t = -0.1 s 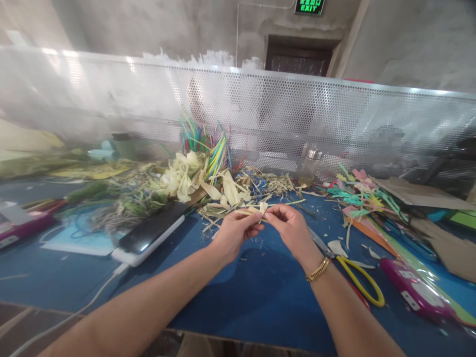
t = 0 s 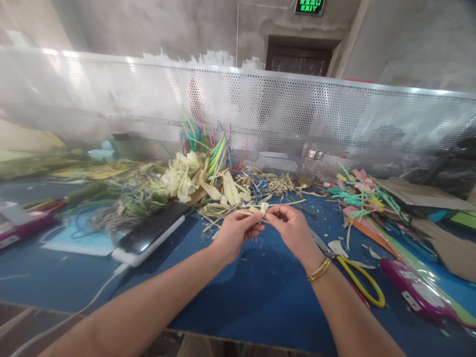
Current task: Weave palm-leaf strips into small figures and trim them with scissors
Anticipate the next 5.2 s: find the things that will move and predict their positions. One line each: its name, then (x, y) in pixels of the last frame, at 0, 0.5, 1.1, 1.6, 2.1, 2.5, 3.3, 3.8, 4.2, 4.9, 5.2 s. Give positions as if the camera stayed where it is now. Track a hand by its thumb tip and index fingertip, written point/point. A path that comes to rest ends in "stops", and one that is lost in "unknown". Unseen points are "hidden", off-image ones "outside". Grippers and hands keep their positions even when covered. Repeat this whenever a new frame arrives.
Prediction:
woven palm-leaf figure: (263, 211) (262, 213) (262, 217) (260, 217) (253, 214) (255, 214) (239, 221) (254, 214) (251, 216) (252, 211) (251, 211)
tangle of blue string: (258, 184) (258, 184) (258, 184) (258, 184) (258, 184) (258, 183) (249, 190) (249, 192) stops
left hand: (264, 214)/(263, 218) (265, 216)/(262, 223) (267, 219)/(261, 226) (266, 217)/(260, 226) (257, 211)/(251, 219) (259, 214)/(258, 219) (239, 220)/(244, 221) (256, 217)/(259, 215) (251, 214)/(250, 214) (251, 210)/(256, 205) (249, 208)/(250, 204)
right hand: (267, 215)/(266, 217) (264, 217)/(265, 215) (266, 215)/(266, 220) (266, 213)/(265, 219) (291, 206)/(292, 208) (293, 206)/(295, 208) (274, 194)/(269, 196) (264, 206)/(264, 201) (288, 182)/(292, 180) (266, 194)/(267, 193) (268, 191)/(270, 192)

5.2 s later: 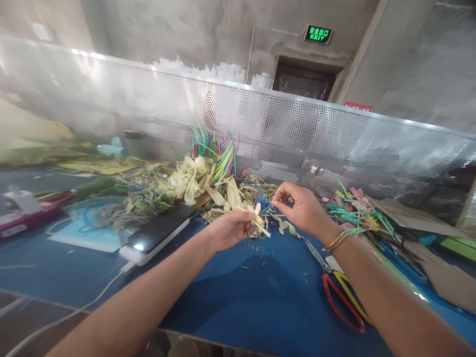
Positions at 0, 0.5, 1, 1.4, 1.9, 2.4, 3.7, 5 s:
left hand: (256, 217)/(256, 213) (255, 218)/(263, 214) (256, 219)/(260, 216) (254, 213)/(251, 212) (261, 226)/(254, 228) (258, 214)/(256, 217) (256, 214)/(251, 215) (263, 219)/(258, 223)
right hand: (275, 203)/(277, 204) (280, 204)/(280, 206) (270, 209)/(272, 211) (272, 213)/(271, 213) (258, 218)/(259, 221) (265, 212)/(264, 215) (262, 221)/(262, 225) (262, 220)/(261, 221)

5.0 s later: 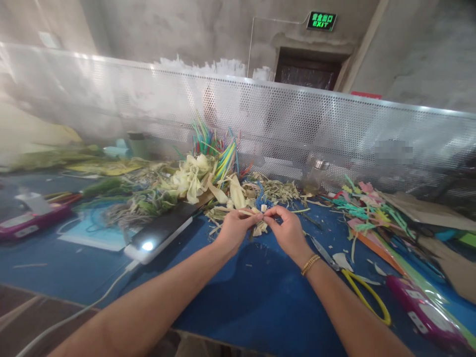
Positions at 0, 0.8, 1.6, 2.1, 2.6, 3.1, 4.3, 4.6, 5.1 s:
woven palm-leaf figure: (261, 220) (260, 227) (255, 238) (256, 243) (256, 248) (257, 245) (260, 243) stops
left hand: (266, 216)/(261, 221) (259, 224)/(253, 228) (259, 222)/(252, 227) (262, 230)/(256, 237) (262, 243)/(259, 240) (265, 236)/(257, 238) (258, 236)/(258, 232) (258, 232)/(260, 232) (258, 230)/(261, 232)
right hand: (265, 217)/(265, 218) (269, 225)/(269, 225) (262, 234)/(260, 234) (264, 233)/(263, 234) (267, 233)/(268, 237) (264, 223)/(262, 220) (264, 236)/(260, 230) (265, 234)/(262, 232) (266, 232)/(264, 231)

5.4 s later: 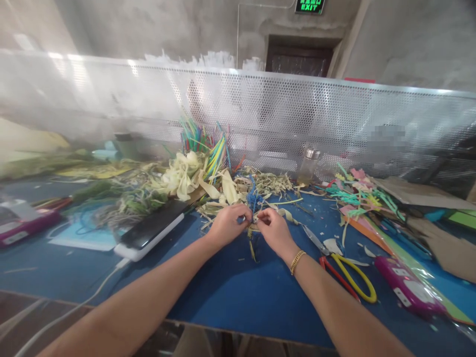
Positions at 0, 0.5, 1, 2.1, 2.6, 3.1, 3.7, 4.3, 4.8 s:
woven palm-leaf figure: (250, 232) (251, 235) (249, 236) (251, 236) (251, 236) (254, 240) (254, 242) stops
left hand: (247, 221)/(249, 224) (247, 222)/(249, 224) (247, 226)/(250, 228) (248, 224)/(251, 227) (248, 227)/(251, 228) (250, 236)/(249, 234) (250, 241)/(250, 241) (252, 245)/(249, 240) (251, 245)/(248, 240)
right hand: (258, 223)/(257, 220) (259, 220)/(257, 222) (257, 226)/(255, 228) (257, 225)/(256, 220) (260, 227)/(257, 227) (261, 229)/(257, 229) (268, 232)/(266, 235) (268, 234)/(267, 237) (259, 230)/(260, 231)

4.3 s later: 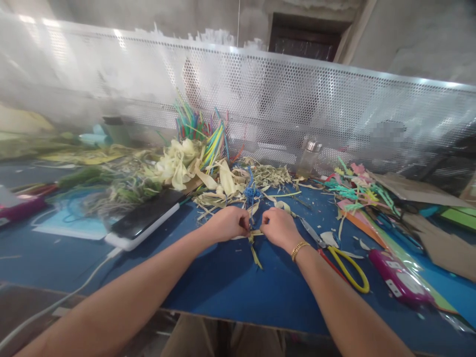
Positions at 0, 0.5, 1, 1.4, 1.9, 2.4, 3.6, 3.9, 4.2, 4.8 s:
woven palm-leaf figure: (251, 235) (250, 235) (252, 235) (250, 235) (247, 234) (245, 230) (245, 230) (245, 230) (245, 230) (245, 226)
left hand: (249, 236)/(246, 232) (248, 237)/(245, 232) (251, 237)/(250, 228) (255, 228)/(250, 227) (251, 223)/(247, 222) (248, 225)/(247, 217) (248, 224)/(248, 222) (249, 223)/(251, 221) (248, 220)/(249, 222) (248, 221)/(245, 222)
right hand: (266, 226)/(265, 229) (257, 222)/(257, 223) (256, 221)/(256, 215) (254, 219)/(253, 210) (249, 226)/(247, 222) (252, 221)/(252, 224) (254, 219)/(254, 223) (254, 220)/(252, 224) (254, 217)/(253, 224) (253, 212)/(253, 219)

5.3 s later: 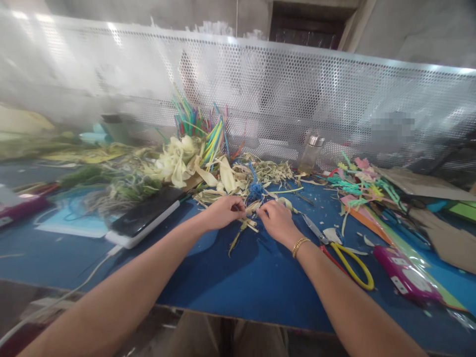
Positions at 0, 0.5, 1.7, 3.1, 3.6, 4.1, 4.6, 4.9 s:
woven palm-leaf figure: (247, 221) (248, 223) (251, 213) (252, 207) (246, 205) (231, 187) (227, 194) (226, 192)
left hand: (247, 215)/(244, 216) (248, 218)/(247, 219) (238, 184)/(238, 191) (260, 209)/(257, 210) (251, 199)/(247, 201) (241, 189)/(236, 193) (234, 187)/(230, 189) (234, 186)/(230, 187)
right hand: (258, 210)/(262, 218) (261, 208)/(265, 215) (258, 219)/(260, 215) (261, 194)/(253, 204) (261, 197)/(259, 200) (282, 216)/(285, 214) (340, 260)/(330, 245) (345, 255)/(337, 237)

